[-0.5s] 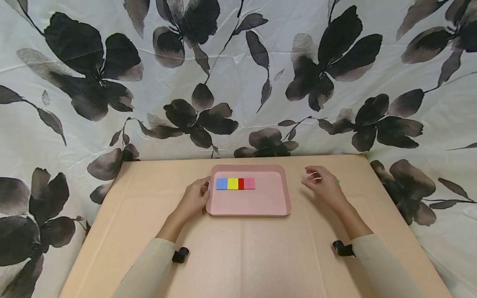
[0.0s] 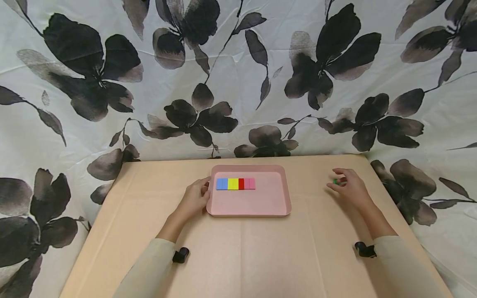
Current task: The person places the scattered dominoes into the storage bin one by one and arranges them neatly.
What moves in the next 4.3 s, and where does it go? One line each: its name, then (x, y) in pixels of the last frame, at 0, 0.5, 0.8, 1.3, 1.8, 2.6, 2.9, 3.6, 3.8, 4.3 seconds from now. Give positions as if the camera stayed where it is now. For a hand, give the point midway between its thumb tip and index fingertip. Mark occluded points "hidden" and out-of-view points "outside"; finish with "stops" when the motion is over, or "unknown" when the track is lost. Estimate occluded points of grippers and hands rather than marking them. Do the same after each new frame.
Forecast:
green domino: (336, 182) (336, 182) (335, 181) (332, 181) (319, 180) (292, 174) (282, 175) (264, 178) (261, 179) (259, 180)
right hand: (330, 177) (334, 183) (334, 181) (331, 182) (318, 181) (291, 176) (280, 176) (260, 180) (258, 182) (256, 184)

